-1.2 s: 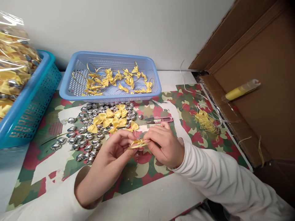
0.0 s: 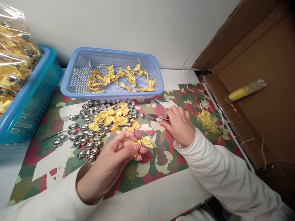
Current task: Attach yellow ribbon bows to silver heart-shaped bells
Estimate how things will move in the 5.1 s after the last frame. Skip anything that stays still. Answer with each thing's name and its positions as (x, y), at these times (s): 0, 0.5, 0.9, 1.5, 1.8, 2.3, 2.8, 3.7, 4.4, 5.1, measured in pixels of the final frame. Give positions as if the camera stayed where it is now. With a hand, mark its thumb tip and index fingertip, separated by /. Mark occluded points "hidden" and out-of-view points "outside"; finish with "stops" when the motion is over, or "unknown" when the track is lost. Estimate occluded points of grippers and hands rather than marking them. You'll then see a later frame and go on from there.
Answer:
yellow ribbon bow with silver bell: (142, 143) (140, 143) (140, 141) (139, 140) (134, 140) (133, 139) stops
pink-handled thread snips: (161, 119) (165, 121) (156, 136) (150, 140) (152, 136) (151, 142) (152, 138) (150, 141) (150, 141) (155, 140)
left hand: (143, 144)/(136, 143) (142, 146)/(139, 138) (137, 149)/(142, 151) (135, 148)/(141, 150) (137, 144)/(128, 143) (138, 140)/(130, 137) (139, 140)/(129, 135) (137, 140)/(130, 135) (138, 141)/(133, 134) (137, 139)/(131, 130)
right hand: (160, 121)/(166, 120) (162, 124)/(166, 123) (156, 138)/(162, 143) (150, 142)/(158, 148) (151, 138)/(158, 145) (147, 146)/(157, 143) (150, 142)/(156, 140) (149, 144)/(153, 143) (148, 143)/(154, 145) (149, 145)/(161, 143)

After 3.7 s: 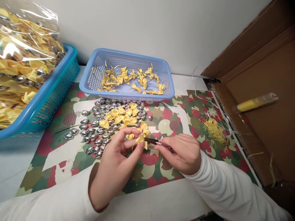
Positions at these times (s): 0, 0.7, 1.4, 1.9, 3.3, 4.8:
pink-handled thread snips: (159, 143) (158, 143) (165, 143) (159, 144) (159, 143) (161, 143)
right hand: (157, 146)/(161, 146) (156, 145)/(161, 148) (158, 148)/(169, 147) (154, 148)/(163, 149) (154, 146)/(167, 152) (156, 146)/(171, 153)

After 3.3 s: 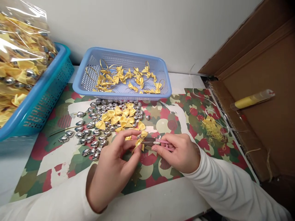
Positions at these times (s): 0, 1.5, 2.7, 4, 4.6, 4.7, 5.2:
yellow ribbon bow with silver bell: (140, 141) (142, 141) (155, 151) (139, 154) (137, 157) (138, 155) hidden
pink-handled thread snips: (157, 142) (159, 143) (195, 139) (195, 218) (186, 195) (184, 187) (177, 130)
left hand: (141, 146)/(139, 135) (144, 146)/(141, 137) (146, 158)/(148, 142) (143, 164)/(136, 138) (145, 167)/(138, 148) (143, 164)/(136, 146) (105, 84)/(99, 70)
right hand: (152, 146)/(165, 152) (153, 146)/(169, 153) (163, 140)/(184, 146) (141, 184)/(161, 146) (137, 172)/(161, 145) (139, 163)/(162, 142) (176, 123)/(175, 114)

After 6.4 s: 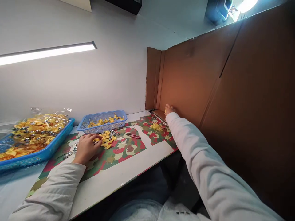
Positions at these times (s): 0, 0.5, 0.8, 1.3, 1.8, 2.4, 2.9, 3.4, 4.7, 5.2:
spool of yellow thread: (166, 111) (166, 111) (153, 107) (111, 124) (109, 134) (111, 136) (113, 137) (114, 133) hidden (128, 124)
left hand: (101, 139)/(101, 139) (102, 140)/(102, 140) (102, 135)/(101, 135) (104, 134)/(102, 129) (106, 139)/(102, 133) (108, 141)/(104, 134) (109, 141)/(107, 139) (107, 139)/(105, 139) (68, 134)/(66, 137) (74, 131)/(72, 135)
right hand: (167, 111)/(165, 106) (166, 110)/(166, 109) (157, 105)/(158, 105) (121, 124)/(123, 122) (118, 132)/(120, 126) (116, 134)/(118, 132) (116, 133)/(118, 135) (119, 129)/(121, 132) unknown

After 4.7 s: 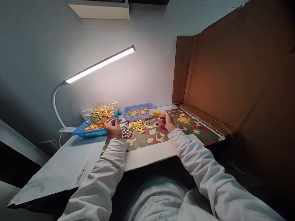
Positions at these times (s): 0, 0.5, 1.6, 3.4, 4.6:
left hand: (117, 118)/(116, 120) (121, 116)/(119, 119) (119, 115)/(117, 125) (94, 117)/(95, 125) (100, 118)/(101, 125)

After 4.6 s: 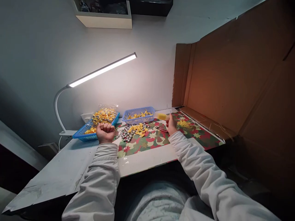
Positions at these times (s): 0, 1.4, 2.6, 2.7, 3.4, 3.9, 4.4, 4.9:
spool of yellow thread: hidden (161, 117) (157, 120) (156, 120) (154, 121) (157, 125) stops

